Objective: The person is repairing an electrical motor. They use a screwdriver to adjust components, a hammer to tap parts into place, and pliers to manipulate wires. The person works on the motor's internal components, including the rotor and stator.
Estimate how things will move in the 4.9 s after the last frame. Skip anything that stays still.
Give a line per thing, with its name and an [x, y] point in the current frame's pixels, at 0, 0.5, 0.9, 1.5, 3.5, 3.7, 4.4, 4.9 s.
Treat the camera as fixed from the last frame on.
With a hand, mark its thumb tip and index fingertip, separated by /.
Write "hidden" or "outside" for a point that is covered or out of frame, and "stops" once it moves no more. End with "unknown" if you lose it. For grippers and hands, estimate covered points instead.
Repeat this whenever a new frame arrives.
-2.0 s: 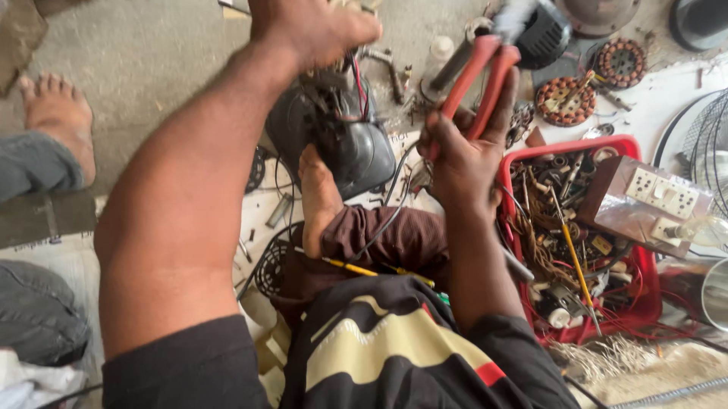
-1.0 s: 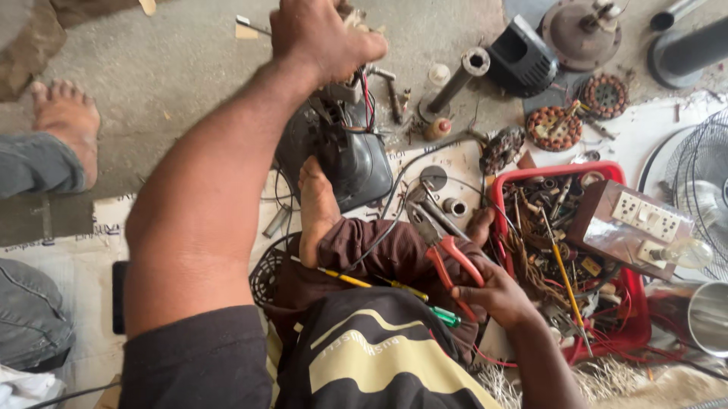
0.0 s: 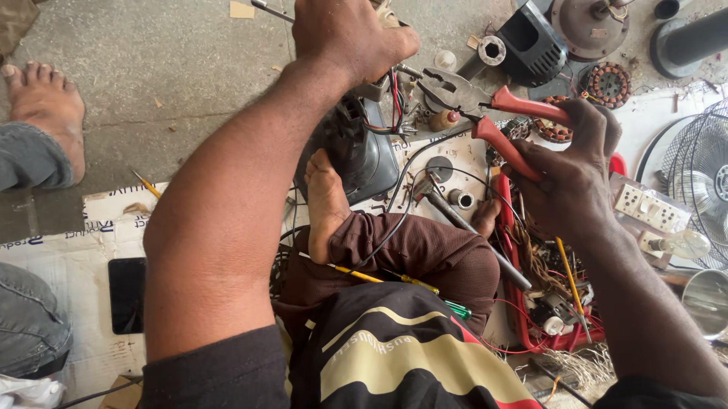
small electric fan motor: [377, 40] [385, 39] [387, 34] [394, 47] [386, 85] [375, 54] [395, 31] [394, 43]
red-handled pliers: [483, 111] [484, 115] [492, 121] [489, 136] [458, 293] stops
left hand: [405, 38]/[373, 19] [409, 41]/[379, 17] [414, 41]/[380, 20] [413, 55]/[383, 19] [373, 82]/[362, 68] [380, 79]/[369, 59] [407, 53]/[394, 22] [423, 58]/[401, 10]
right hand: [513, 172]/[516, 150] [527, 173]/[546, 105] [535, 180]/[530, 155] [534, 193]/[527, 174] [441, 146]/[442, 142] [423, 134]/[425, 133] [422, 145]/[421, 144] [406, 149]/[406, 149]

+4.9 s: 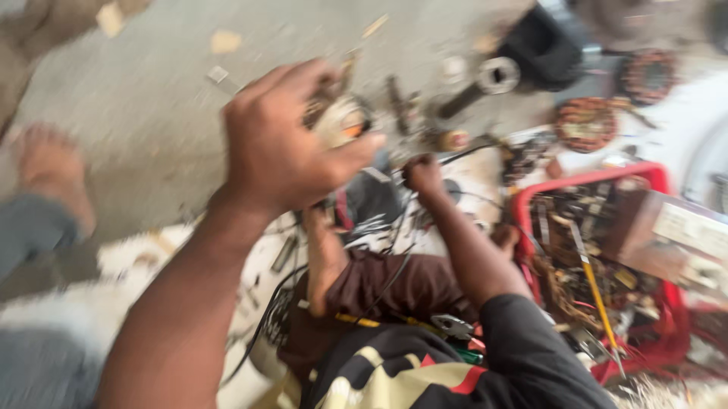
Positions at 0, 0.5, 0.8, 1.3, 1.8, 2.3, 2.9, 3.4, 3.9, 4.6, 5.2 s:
small electric fan motor: [337, 119] [334, 133] [331, 149] [328, 150] [338, 143] [343, 140] [335, 145] [341, 151] [335, 157] [325, 173] [316, 167]
long metal screw: hidden [465, 149] [413, 188] [335, 190] [328, 181] hidden hidden hidden hidden hidden hidden
left hand: [375, 131]/[340, 79] [359, 103]/[325, 91] [345, 98]/[336, 96] [343, 96]/[339, 101] [354, 95]/[348, 98] [349, 91]/[341, 91] [347, 95]/[343, 96] [351, 92]/[347, 94] [318, 123]/[312, 118] [336, 156]/[328, 120] [334, 150]/[329, 120]
right hand: [409, 162]/[409, 161] [467, 176]/[466, 153] [441, 212]/[436, 194] [365, 213]/[362, 199] [352, 204]/[349, 190] [332, 190]/[326, 178] [334, 181]/[346, 153] [329, 183]/[348, 137] [494, 146]/[486, 144] [421, 139]/[430, 125] [406, 140]/[412, 146]

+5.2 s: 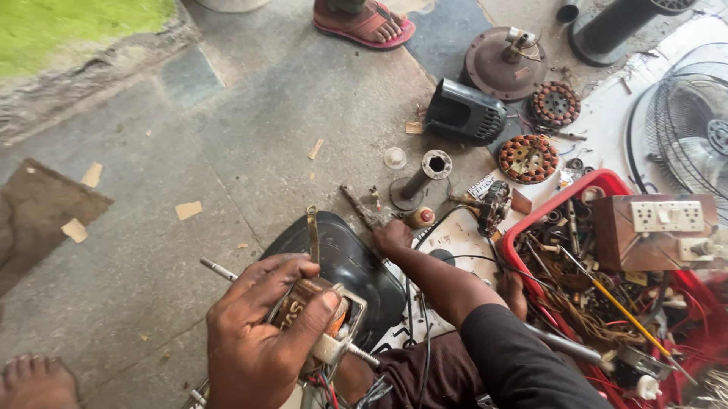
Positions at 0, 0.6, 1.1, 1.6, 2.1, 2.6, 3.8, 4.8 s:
small electric fan motor: [316, 318] [310, 304] [304, 319] [313, 315] [315, 315] [319, 317] [335, 289] [341, 287]
thin metal pin: hidden hidden [425, 327] [369, 311] hidden hidden hidden hidden
left hand: [328, 296]/[314, 268] [314, 284]/[300, 255] [326, 288]/[303, 269] [336, 287]/[318, 265] [336, 281]/[316, 263] [335, 275]/[317, 256] [348, 253]/[324, 234] [341, 243]/[317, 235]
right hand: [379, 227]/[387, 230] [522, 389]/[504, 379] [437, 321]/[419, 283] [385, 312]/[376, 296] [372, 324]/[355, 306] [357, 326]/[342, 312] [370, 285]/[363, 275] [363, 272]/[359, 263]

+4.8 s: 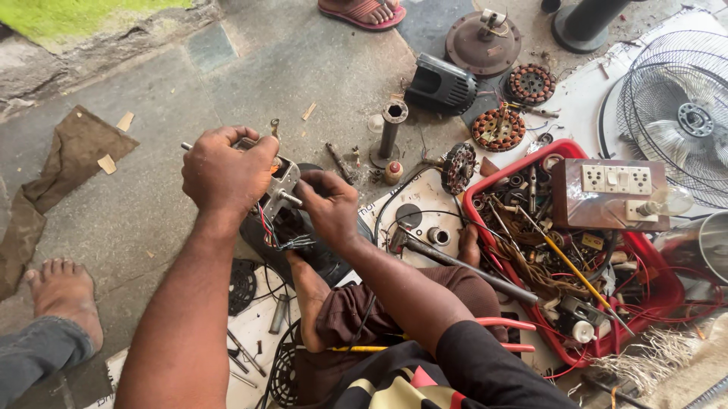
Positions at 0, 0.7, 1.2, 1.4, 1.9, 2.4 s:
small electric fan motor: [271, 182] [272, 181] [279, 184] [279, 178] [286, 177] [278, 174]
right hand: [300, 185]/[299, 179] [300, 187]/[297, 176] [301, 187]/[300, 177] [305, 186]/[304, 175] [310, 184]/[309, 170] [307, 177]/[306, 166]

